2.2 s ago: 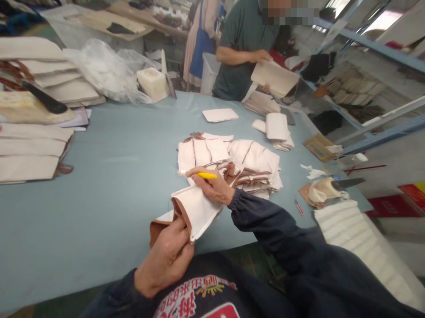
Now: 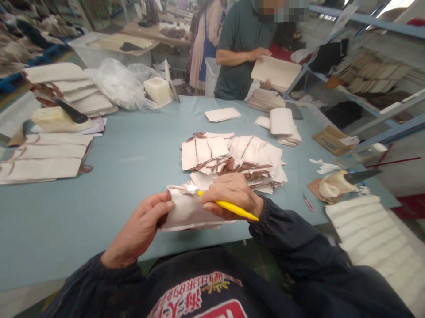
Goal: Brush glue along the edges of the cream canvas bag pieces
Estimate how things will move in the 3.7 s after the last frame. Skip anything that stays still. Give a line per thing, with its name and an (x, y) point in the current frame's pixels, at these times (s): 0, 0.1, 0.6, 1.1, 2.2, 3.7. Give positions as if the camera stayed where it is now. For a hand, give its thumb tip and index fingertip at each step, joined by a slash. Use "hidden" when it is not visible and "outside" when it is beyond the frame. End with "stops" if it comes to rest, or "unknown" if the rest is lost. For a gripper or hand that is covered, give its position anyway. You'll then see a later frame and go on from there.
yellow-handled glue brush: (219, 203) (223, 201) (208, 200) (212, 184) (207, 198) (219, 183)
cream canvas bag piece with brown trim: (193, 210) (192, 208) (191, 203) (190, 198) (177, 192) (174, 193)
right hand: (202, 209)/(201, 206) (208, 206)/(207, 204) (191, 200)/(190, 201) (209, 180)/(202, 190) (195, 194)/(192, 203) (215, 182)/(207, 182)

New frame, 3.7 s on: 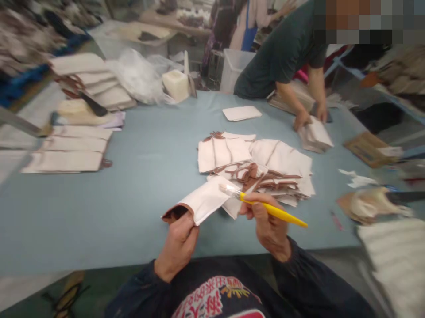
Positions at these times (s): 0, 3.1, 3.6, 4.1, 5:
yellow-handled glue brush: (262, 205) (158, 176) (219, 205) (321, 258) (265, 224)
cream canvas bag piece with brown trim: (199, 203) hidden hidden (88, 150) (88, 150)
cream canvas bag piece with brown trim: (220, 155) (220, 155) (220, 155) (219, 152) (180, 202)
right hand: (256, 203)/(245, 201) (156, 168)/(158, 182) (225, 197)/(214, 204) (331, 248)/(299, 249) (264, 217)/(253, 221)

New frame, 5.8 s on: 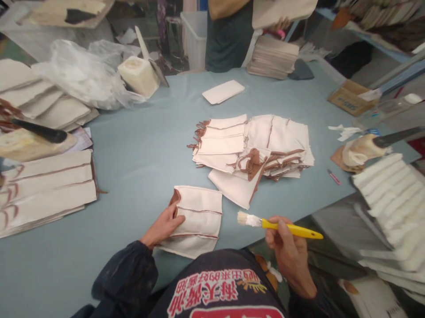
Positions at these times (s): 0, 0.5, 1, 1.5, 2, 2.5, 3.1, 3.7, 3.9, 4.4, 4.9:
yellow-handled glue brush: (279, 226) (262, 198) (254, 214) outside outside (424, 283) outside (314, 242) (310, 226) (302, 215) (300, 208)
cream canvas bag piece with brown trim: (194, 221) (214, 231) (253, 250) (273, 259) (279, 288) (248, 246) (237, 222) (232, 220) (233, 223) (229, 225) (235, 228)
left hand: (186, 218)/(191, 207) (205, 253)/(215, 224) (250, 266)/(238, 260) (263, 255)/(248, 251) (276, 290)/(261, 275) (239, 264)/(244, 275) (234, 256)/(246, 248) (232, 250)/(246, 246) (230, 248)/(246, 242) (230, 245)/(243, 241) (236, 238)/(240, 233)
right hand: (280, 220)/(269, 222) (257, 202)/(249, 195) (252, 219)/(240, 211) unknown

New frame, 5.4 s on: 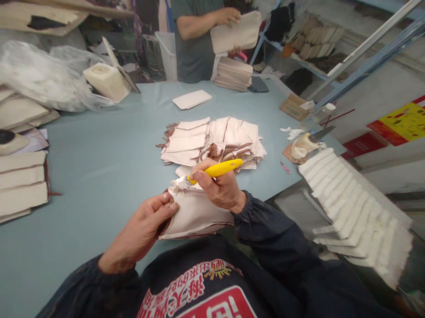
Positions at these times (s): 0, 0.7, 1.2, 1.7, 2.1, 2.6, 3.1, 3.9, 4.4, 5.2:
yellow-handled glue brush: (206, 174) (202, 193) (209, 172) (218, 140) (204, 150) (193, 248) (204, 254) (197, 205) (192, 181) (218, 183)
cream canvas bag piece with brown trim: (194, 214) (187, 220) (183, 212) (191, 196) (178, 209) (168, 208) (173, 210) (182, 227) (187, 216) (168, 198)
left hand: (188, 214)/(180, 208) (176, 223)/(164, 215) (162, 201)/(173, 201) (165, 215)/(165, 220) (168, 223)/(167, 239) (169, 229)/(166, 244) (167, 228)/(167, 243) (185, 218)/(180, 222) (180, 209)/(179, 216) (172, 210)/(175, 221)
right hand: (195, 172)/(191, 181) (195, 201)/(190, 204) (197, 170)/(191, 172) (207, 131)/(201, 143) (197, 145)/(193, 150) (164, 246)/(167, 250) (175, 256)/(174, 252) (177, 205)/(178, 209) (178, 185)/(182, 193) (199, 182)/(197, 187)

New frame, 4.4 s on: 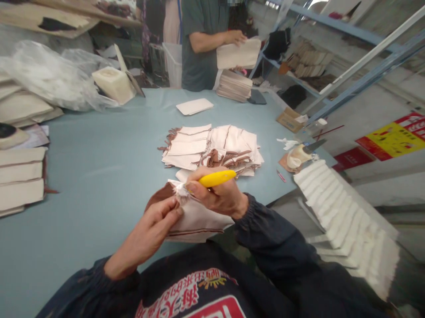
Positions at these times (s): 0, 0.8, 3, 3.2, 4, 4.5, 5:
yellow-handled glue brush: (205, 182) (225, 186) (207, 216) (225, 201) (206, 201) (210, 179) (201, 174)
cream canvas bag piece with brown trim: (194, 216) (174, 198) (175, 199) (175, 194) (183, 194) (205, 216) (198, 214)
left hand: (188, 208)/(185, 216) (179, 210)/(180, 221) (168, 216)/(163, 233) (170, 213)/(166, 229) (184, 208)/(182, 219) (195, 211)/(192, 208) (191, 211)/(188, 205)
right hand: (193, 184)/(193, 193) (209, 183)/(205, 188) (196, 212)/(191, 221) (205, 196)/(198, 202) (195, 197)/(194, 206) (196, 177)/(196, 186) (193, 173)/(193, 182)

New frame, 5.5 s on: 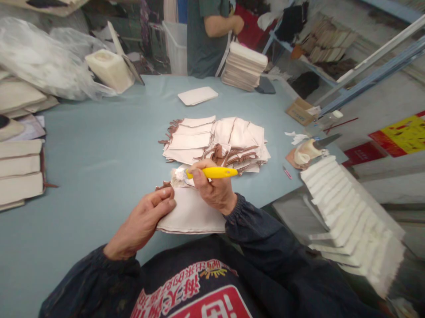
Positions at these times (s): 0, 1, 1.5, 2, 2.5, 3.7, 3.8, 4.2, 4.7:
yellow-handled glue brush: (204, 174) (201, 167) (213, 232) (221, 232) (217, 214) (243, 191) (231, 189) (227, 196) (223, 186)
cream canvas bag piece with brown trim: (193, 210) (186, 204) (188, 198) (190, 196) (189, 195) (205, 211) (207, 215) (202, 219) (202, 216)
left hand: (184, 209)/(181, 202) (181, 218)/(181, 231) (183, 213)/(185, 225) (182, 212)/(188, 221) (182, 212)/(187, 223) (198, 208)/(190, 219) (201, 211)/(193, 221) (196, 210)/(192, 215) (192, 211)/(183, 214)
right hand: (193, 170)/(188, 172) (194, 164)/(190, 167) (202, 228)/(195, 230) (204, 227)/(196, 227) (203, 212)/(199, 220) (232, 185)/(224, 194) (221, 187)/(215, 195) (219, 191)/(211, 197) (214, 183)/(206, 187)

